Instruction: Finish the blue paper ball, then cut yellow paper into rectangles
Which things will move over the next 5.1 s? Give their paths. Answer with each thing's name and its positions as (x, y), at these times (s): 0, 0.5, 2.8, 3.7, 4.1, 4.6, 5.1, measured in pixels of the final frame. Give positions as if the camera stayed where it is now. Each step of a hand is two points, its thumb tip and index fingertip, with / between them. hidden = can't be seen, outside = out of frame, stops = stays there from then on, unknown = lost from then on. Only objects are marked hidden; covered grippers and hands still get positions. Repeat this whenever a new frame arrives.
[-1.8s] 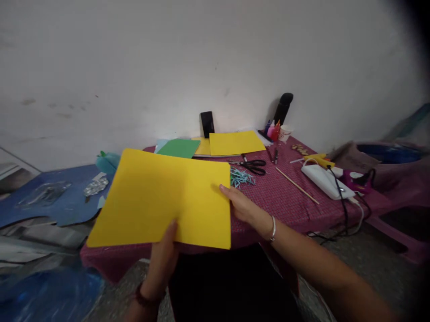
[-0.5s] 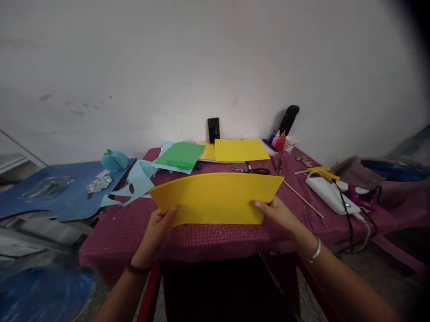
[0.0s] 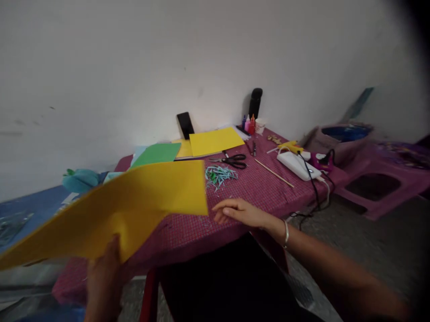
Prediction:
yellow paper sheet: (124, 210) (133, 238) (181, 226) stops
green and light blue paper sheets: (156, 155) (156, 155) (149, 141) (216, 135) (214, 141) stops
left hand: (138, 239)/(135, 226) (142, 294)/(138, 267) (153, 164)/(152, 163) (192, 143)/(197, 146) (187, 158)/(187, 157) (189, 190)/(190, 189) (225, 195)/(223, 202)
right hand: (223, 209)/(216, 210) (237, 182)/(234, 171) (207, 185)/(205, 188) (208, 184)/(205, 186) (215, 160)/(219, 170) (219, 160)/(224, 167) (226, 175)/(234, 182)

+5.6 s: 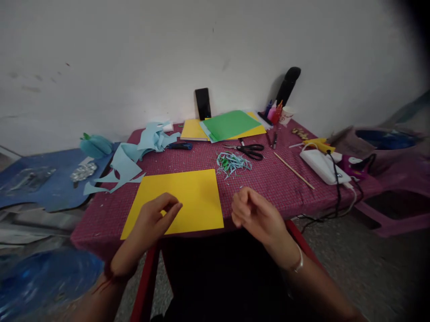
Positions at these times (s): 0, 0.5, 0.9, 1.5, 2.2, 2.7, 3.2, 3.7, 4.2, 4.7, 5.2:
yellow paper sheet: (180, 200) (180, 200) (169, 199) (190, 213) (189, 203) (199, 182) (205, 176) (185, 200) stops
left hand: (183, 205)/(182, 209) (188, 224)/(195, 211) (187, 224)/(194, 210) (208, 247)/(210, 225) (141, 213)/(144, 207) (157, 186)/(159, 182) (158, 184)/(161, 187) (141, 203)/(137, 191) (184, 237)/(188, 211) (184, 237)/(185, 209) (183, 234)/(183, 211)
right hand: (251, 198)/(247, 209) outside/(252, 321) (219, 217)/(218, 227) (229, 212)/(224, 210) (237, 199)/(231, 194) (240, 169)/(240, 167) (238, 165)/(236, 161) (217, 183)/(219, 184) (221, 213)/(215, 191) (223, 221)/(213, 200) (226, 221)/(216, 202)

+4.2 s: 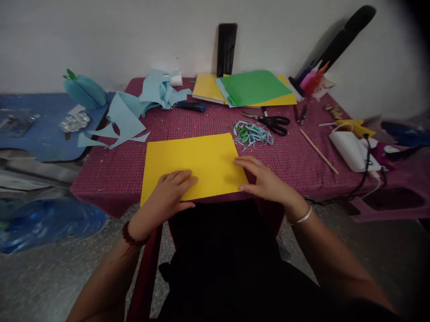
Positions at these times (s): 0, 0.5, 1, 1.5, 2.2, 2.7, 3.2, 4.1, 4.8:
left hand: (193, 204)/(198, 179) (193, 204)/(195, 178) (192, 202)/(193, 179) (192, 201)/(192, 179) (191, 201)/(192, 179) (190, 200)/(192, 178) (189, 198)/(191, 178) (184, 188)/(191, 178) (189, 196)/(190, 178)
right hand: (237, 185)/(233, 162) (236, 194)/(228, 172) (241, 194)/(231, 174) (242, 193)/(233, 176) (247, 193)/(236, 176) (249, 185)/(241, 178) (246, 176)/(244, 178) (243, 175)/(240, 176) (244, 170)/(242, 177)

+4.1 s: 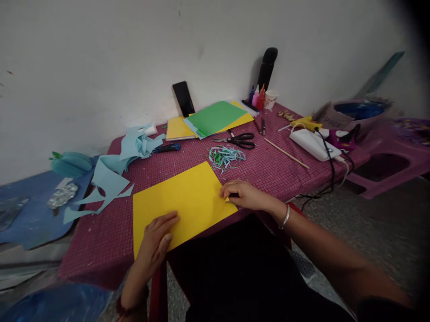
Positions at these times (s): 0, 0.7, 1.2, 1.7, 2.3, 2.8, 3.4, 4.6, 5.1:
yellow paper sheet: (180, 203) (180, 203) (180, 203) (180, 203) (180, 203) (180, 203) (180, 203) (198, 227) (283, 141)
left hand: (173, 234)/(180, 219) (182, 239)/(179, 219) (183, 238)/(180, 219) (186, 245)/(181, 219) (191, 237)/(186, 216) (185, 239)/(186, 214) (176, 250)/(175, 224) unknown
right hand: (227, 199)/(224, 202) (223, 196)/(226, 203) (225, 215)/(223, 203) (225, 214)/(224, 207) unknown

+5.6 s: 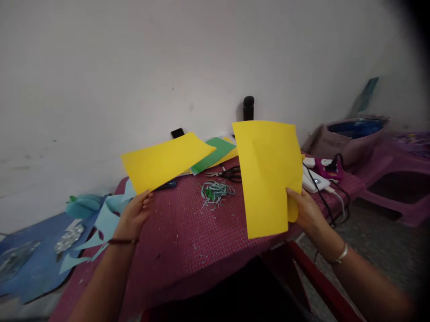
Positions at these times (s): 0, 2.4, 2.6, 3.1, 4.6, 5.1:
yellow paper sheet: (269, 177) (196, 236) stops
yellow paper sheet: (165, 161) (207, 156) stops
left hand: (152, 188)/(149, 193) (152, 273)/(163, 269) (153, 252)/(158, 251) (156, 245)/(155, 255) (155, 245)/(156, 240) (156, 246)/(157, 242)
right hand: (284, 190)/(283, 182) (236, 241)/(234, 245) (233, 226)/(235, 231) (234, 224)/(233, 207) (237, 223)/(233, 209) (237, 223)/(234, 211)

